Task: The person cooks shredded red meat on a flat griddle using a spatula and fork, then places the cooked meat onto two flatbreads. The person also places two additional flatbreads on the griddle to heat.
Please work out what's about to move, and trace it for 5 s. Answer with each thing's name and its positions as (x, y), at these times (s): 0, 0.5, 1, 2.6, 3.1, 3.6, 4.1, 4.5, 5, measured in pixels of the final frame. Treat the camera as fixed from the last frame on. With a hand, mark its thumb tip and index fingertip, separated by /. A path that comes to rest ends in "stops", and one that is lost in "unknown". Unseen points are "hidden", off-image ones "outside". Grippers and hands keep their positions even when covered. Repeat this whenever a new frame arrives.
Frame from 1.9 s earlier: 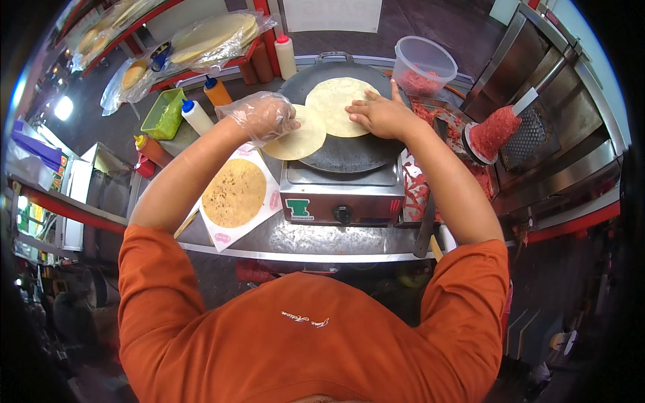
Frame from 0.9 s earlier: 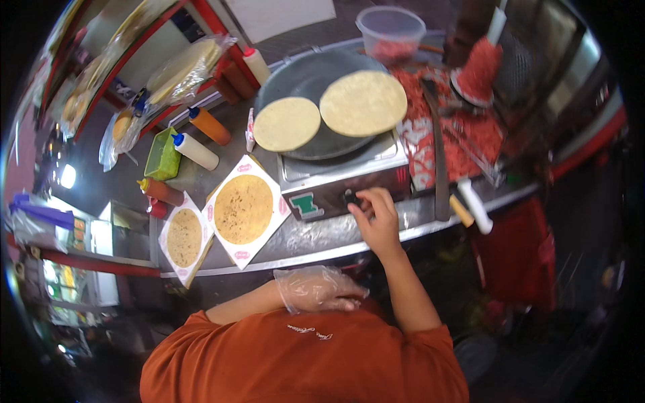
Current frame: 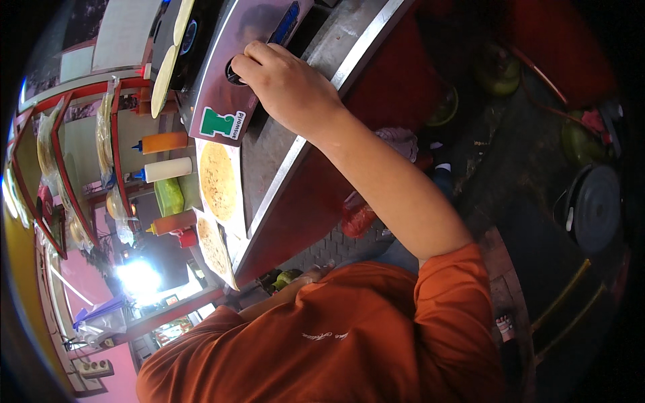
metal tongs: outside outside outside outside (138, 85) (235, 166) (225, 161) (220, 164) (224, 186)
portion of shredded red meat: hidden hidden hidden hidden (147, 93) (220, 178) (218, 184) (212, 191) (208, 190)
left hand: (332, 265)/(328, 265) (332, 264)/(329, 264) (341, 245)/(339, 245) (227, 264)/(247, 252) (239, 204)/(214, 195) (226, 192)/(202, 176) (226, 192)/(218, 185) (211, 201)/(217, 197) (210, 204)/(216, 200)
right hand: (246, 77)/(241, 69) (251, 77)/(242, 68) outside outside (148, 65)/(146, 60) (253, 174)/(245, 151) (240, 171)/(242, 149) (236, 174)/(237, 155) (241, 189)/(235, 179)

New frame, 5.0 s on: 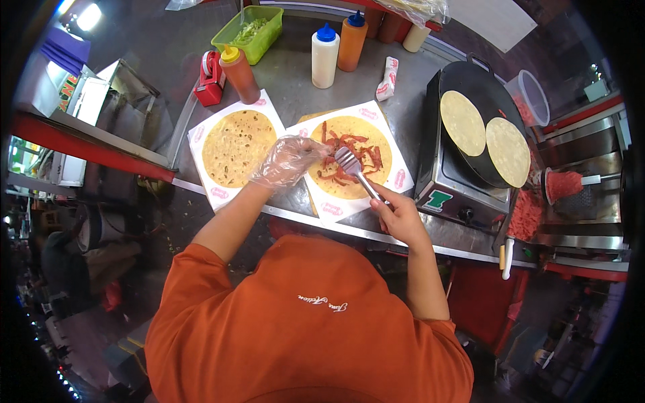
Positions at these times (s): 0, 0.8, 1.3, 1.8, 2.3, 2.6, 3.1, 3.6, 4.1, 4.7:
metal tongs: (363, 179) (369, 179) (357, 190) (388, 190) (391, 189) (366, 171) (376, 183) (392, 192) (536, 188) (515, 147)
left hand: (324, 155)/(324, 154) (332, 155)/(330, 142) (330, 230)/(328, 230) (338, 143)/(334, 135) (323, 128)/(312, 128) (295, 196)/(285, 199) (325, 164)/(325, 157) (341, 141)/(339, 137) (346, 149)/(337, 144) (306, 125)/(295, 129)
right hand: (371, 202)/(367, 183) (384, 204)/(375, 186) (369, 213)/(367, 193) (392, 214)/(400, 195) (393, 211)/(402, 194) (374, 191)/(378, 171) (375, 208)/(384, 187) (392, 216)/(401, 195) (533, 204)/(530, 196) (513, 154)/(512, 151)

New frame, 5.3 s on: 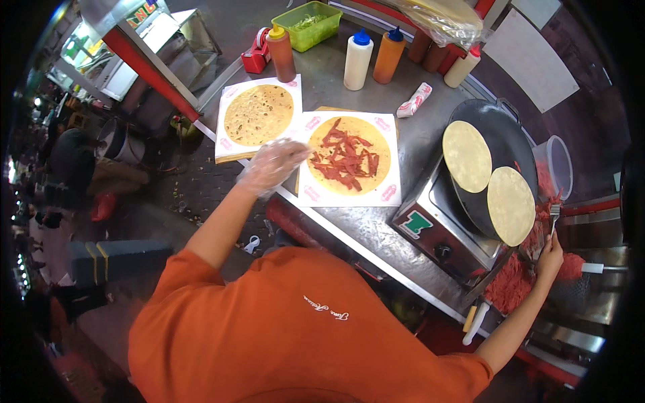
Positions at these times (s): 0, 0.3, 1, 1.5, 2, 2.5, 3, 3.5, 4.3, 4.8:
metal tongs: (553, 224) (565, 199) (307, 142) (277, 129) (301, 132) (291, 137) (296, 156) (301, 151) (473, 161) (519, 214)
portion of shredded red meat: (548, 205) (555, 168) (243, 112) (247, 115) (263, 119) (257, 120) (263, 131) (253, 115) stops
left hand: (307, 159)/(303, 152) (339, 161)/(338, 157) (210, 161)/(218, 162) (248, 133)/(249, 121) (263, 129)/(268, 115) (253, 107)/(249, 110) (279, 126)/(285, 123) (276, 95)/(280, 95) (240, 210)/(246, 205) (333, 262)/(334, 250)
right hand: (549, 236)/(553, 229) (562, 219)/(565, 210) (311, 154)/(316, 147) (279, 145)/(290, 132) (299, 148)/(308, 141) (292, 153)/(300, 143) (301, 179)/(309, 164) (298, 175)/(312, 160) (447, 199)/(475, 187) (519, 246)/(526, 228)

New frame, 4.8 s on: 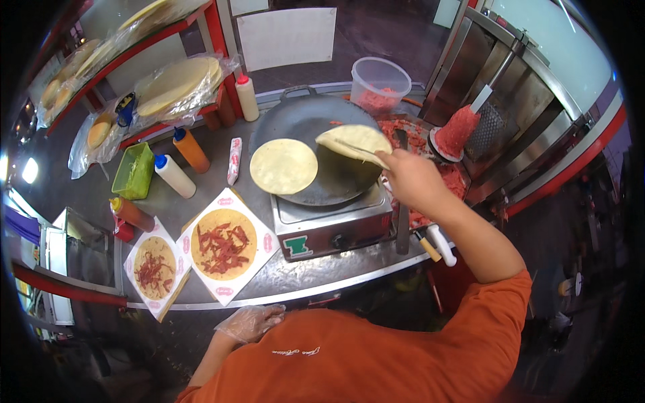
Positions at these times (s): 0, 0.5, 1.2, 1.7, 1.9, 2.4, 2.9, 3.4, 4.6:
large pale flatbread: (355, 143) (355, 157) stops
metal tongs: (365, 153) (354, 121) (402, 144) (428, 121) (404, 111) (253, 253) (280, 233) (187, 269) (403, 143)
left hand: (281, 321)/(280, 311) (283, 326)/(280, 318) (379, 262)/(382, 263) (372, 320)/(381, 312) (248, 302)/(260, 305) (211, 242)/(214, 231) (243, 271)/(239, 260) (190, 299)/(188, 293) (153, 273)/(149, 269)
right hand: (391, 171)/(383, 154) (369, 134)/(367, 119) (405, 156)/(412, 154) (437, 130)/(439, 126) (420, 124)/(417, 119) (262, 269)/(267, 260) (290, 255)/(293, 245) (193, 277)/(196, 265) (404, 155)/(409, 159)

